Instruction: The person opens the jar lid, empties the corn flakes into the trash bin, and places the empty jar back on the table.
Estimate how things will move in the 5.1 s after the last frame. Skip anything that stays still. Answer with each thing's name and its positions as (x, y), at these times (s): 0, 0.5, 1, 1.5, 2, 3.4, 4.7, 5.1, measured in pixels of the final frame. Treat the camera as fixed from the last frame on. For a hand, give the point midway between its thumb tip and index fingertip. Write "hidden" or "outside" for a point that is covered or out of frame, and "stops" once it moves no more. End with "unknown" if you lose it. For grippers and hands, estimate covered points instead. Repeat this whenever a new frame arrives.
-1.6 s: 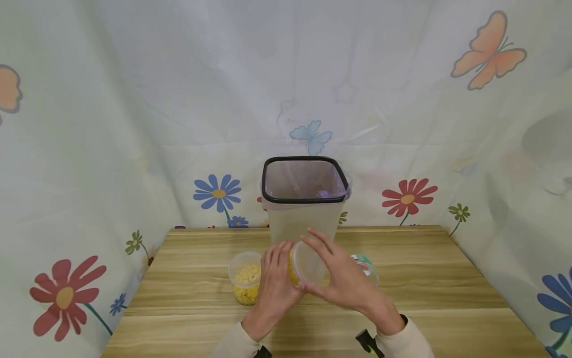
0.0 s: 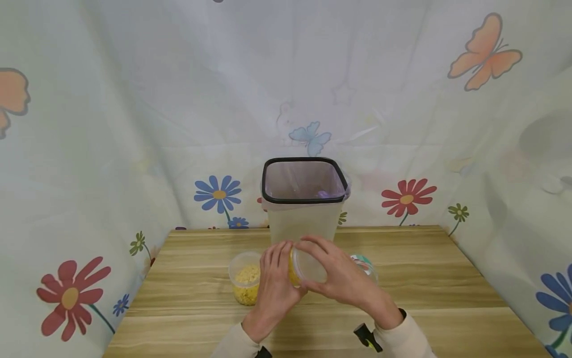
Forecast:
clear plastic jar: (293, 264) (292, 263) (292, 262) (291, 262) (288, 262) (279, 257) (271, 256) (268, 254)
round translucent lid: (310, 262) (308, 259) (308, 257) (307, 258) (310, 258) (313, 283) (314, 294) (314, 295)
left hand: (306, 261) (304, 259) (302, 258) (302, 259) (300, 258) (285, 253) (279, 252) (276, 250)
right hand: (302, 263) (303, 248) (304, 244) (302, 252) (303, 253) (309, 277) (311, 292) (307, 277)

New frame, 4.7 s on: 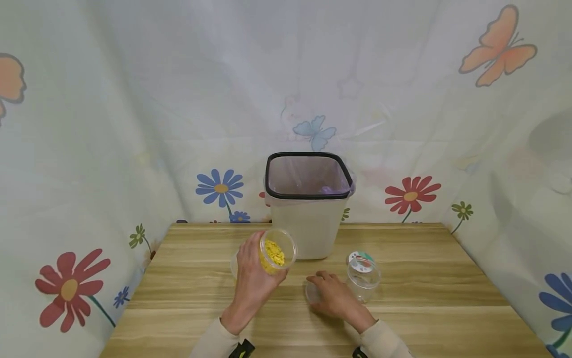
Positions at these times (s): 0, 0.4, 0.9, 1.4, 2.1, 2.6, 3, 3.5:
clear plastic jar: (274, 253) (271, 251) (268, 244) (267, 230) (265, 207) (263, 190) (262, 177) (267, 168)
left hand: (282, 248) (279, 246) (276, 239) (274, 226) (271, 204) (269, 187) (268, 175) (272, 168)
right hand: (313, 289) (309, 273) (313, 257) (325, 232) (334, 200) (342, 178) (343, 171) (343, 165)

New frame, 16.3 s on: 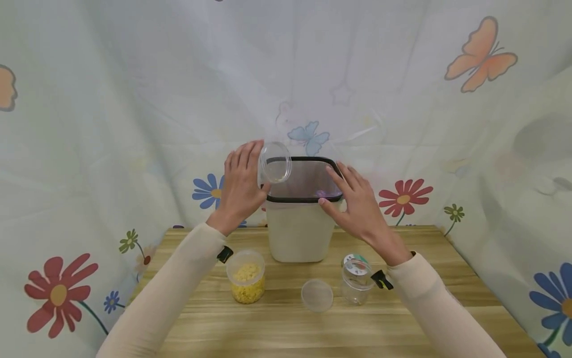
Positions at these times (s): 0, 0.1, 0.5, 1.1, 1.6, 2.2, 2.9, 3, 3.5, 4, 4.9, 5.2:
clear plastic jar: hidden (272, 165) (269, 177) (272, 200) (273, 221) (275, 243) (286, 262) (288, 264) (293, 272) (294, 276) stops

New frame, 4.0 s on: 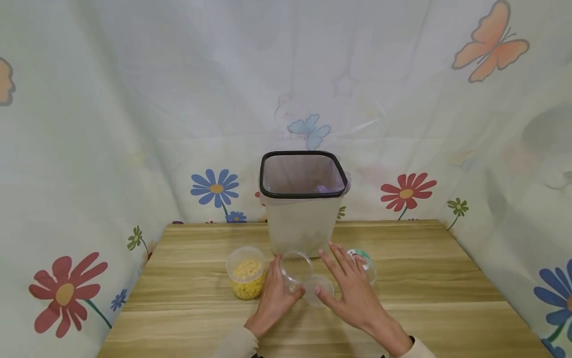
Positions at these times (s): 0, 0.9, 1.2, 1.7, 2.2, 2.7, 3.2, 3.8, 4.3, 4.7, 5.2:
left hand: (297, 268) (296, 271) (295, 270) (298, 263) (298, 258) (293, 258) (274, 252) (251, 253) (246, 262) (248, 267) (252, 269)

